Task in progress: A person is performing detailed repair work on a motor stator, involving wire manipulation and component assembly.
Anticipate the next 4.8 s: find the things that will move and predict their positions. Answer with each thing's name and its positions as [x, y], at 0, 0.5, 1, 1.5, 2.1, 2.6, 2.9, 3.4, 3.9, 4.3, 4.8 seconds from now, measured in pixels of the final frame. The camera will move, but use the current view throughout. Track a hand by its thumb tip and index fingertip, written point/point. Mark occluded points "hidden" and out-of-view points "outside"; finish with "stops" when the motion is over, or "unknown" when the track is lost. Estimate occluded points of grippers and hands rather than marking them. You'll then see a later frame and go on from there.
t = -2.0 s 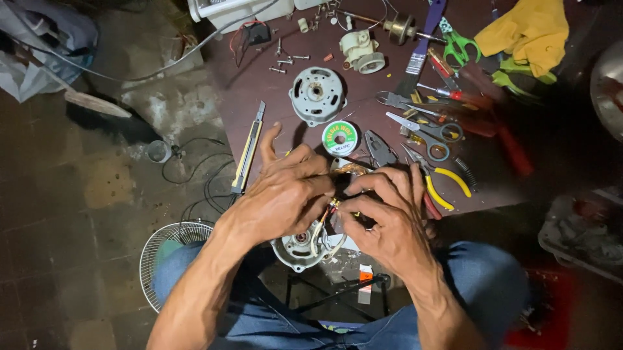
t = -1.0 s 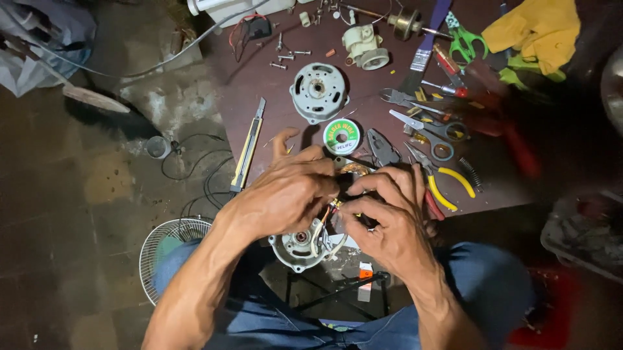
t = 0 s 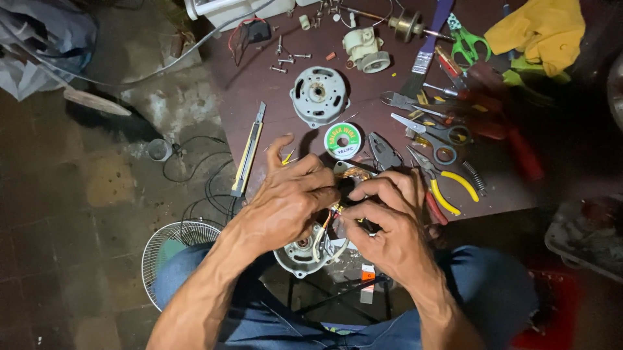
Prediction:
motor stator with copper windings and lead wires: [351, 188] [351, 187] [351, 194] [355, 199] [355, 199] [353, 201] [354, 194] [355, 188] [351, 185] stops
left hand: [324, 203]/[326, 205] [330, 200]/[332, 206] [332, 208]/[333, 201] [293, 187]/[293, 172] [238, 220]/[238, 210] [336, 238]/[320, 225] [333, 226]/[320, 213] [341, 224]/[322, 207] [340, 216]/[324, 202] [340, 215]/[325, 202] [345, 215]/[327, 202]
right hand: [345, 216]/[347, 219] [348, 215]/[345, 219] [348, 225]/[349, 207] [483, 174]/[491, 169] [532, 178]/[528, 178] [410, 180]/[407, 173] [395, 183]/[385, 173] [372, 178]/[363, 171] [338, 191]/[337, 190] stops

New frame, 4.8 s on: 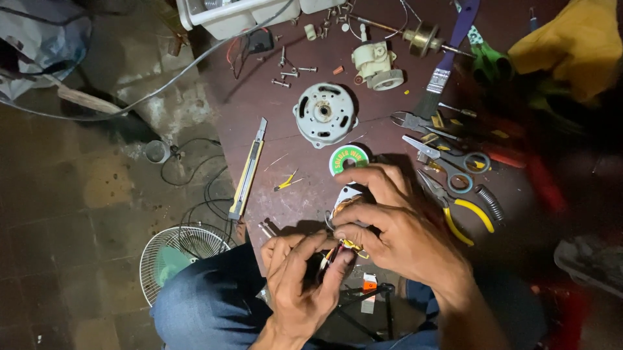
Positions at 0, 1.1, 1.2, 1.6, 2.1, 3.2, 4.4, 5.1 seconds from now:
left hand: [348, 252]/[329, 237] [343, 249]/[326, 237] [343, 249]/[327, 235] [345, 250]/[329, 239] [343, 252]/[318, 221] [340, 251]/[321, 234] [339, 251]/[340, 239] [334, 258]/[340, 247]
right hand: [338, 226]/[340, 227] [340, 228]/[346, 228] [341, 228]/[345, 229] [340, 223]/[344, 221] [355, 249]/[364, 249] [364, 246]/[343, 233] [360, 250]/[355, 248] [376, 311]/[387, 291]

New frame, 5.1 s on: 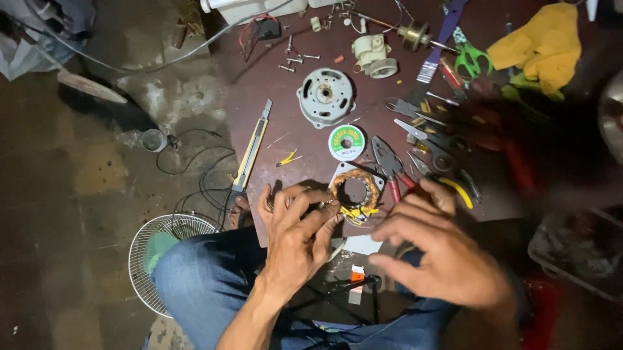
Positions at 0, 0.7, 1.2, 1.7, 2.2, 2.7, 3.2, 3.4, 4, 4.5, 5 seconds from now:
motor stator with copper windings and lead wires: [355, 192] [355, 200] [352, 205] [348, 223] [349, 206] [350, 203] [345, 206] [340, 207] [343, 202] [340, 205] [348, 200]
left hand: [334, 218]/[339, 210] [333, 236]/[338, 214] [315, 249]/[335, 216] [296, 252]/[335, 226] [309, 234]/[333, 218] [319, 226]/[332, 217] [299, 224]/[329, 214] [298, 221]/[321, 190] [299, 224]/[315, 187] [309, 212]/[320, 182] [325, 206]/[324, 181]
right hand: [370, 264]/[380, 246] [382, 240]/[385, 232] [367, 249]/[366, 241] [336, 238]/[332, 231] [333, 247]/[332, 247] [351, 236]/[354, 236] [359, 231]/[383, 224] [353, 228]/[366, 221] [352, 227]/[360, 216] [317, 203]/[318, 202] [338, 239]/[343, 231]

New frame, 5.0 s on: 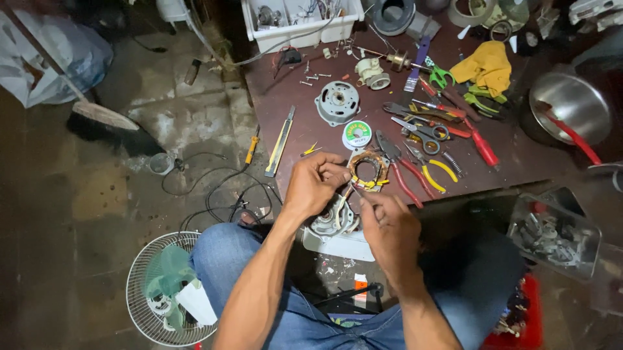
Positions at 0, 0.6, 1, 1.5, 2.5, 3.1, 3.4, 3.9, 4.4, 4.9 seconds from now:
left hand: [349, 177]/[346, 159] [350, 174]/[346, 167] [351, 178]/[348, 170] [350, 178]/[351, 167] [351, 173]/[353, 172] [353, 176]/[352, 174] [351, 176]/[352, 173] [349, 175]/[350, 172] [342, 186]/[346, 175] [341, 178]/[347, 170]
right hand: [362, 202]/[365, 195] [351, 214]/[354, 209] [364, 207]/[361, 207] [366, 195]/[367, 187] [363, 186]/[362, 181] [363, 183]/[362, 179] [362, 185]/[362, 178] [363, 185]/[364, 177] [363, 191]/[368, 181] [365, 192]/[367, 182]

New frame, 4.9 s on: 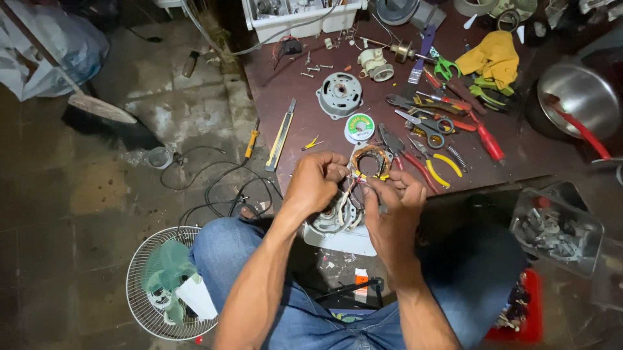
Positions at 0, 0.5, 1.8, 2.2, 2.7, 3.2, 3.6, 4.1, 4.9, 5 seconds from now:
left hand: [342, 174]/[349, 165] [346, 183]/[351, 156] [346, 178]/[343, 167] [346, 181]/[339, 162] [350, 183]/[346, 169] [350, 182]/[348, 167] stops

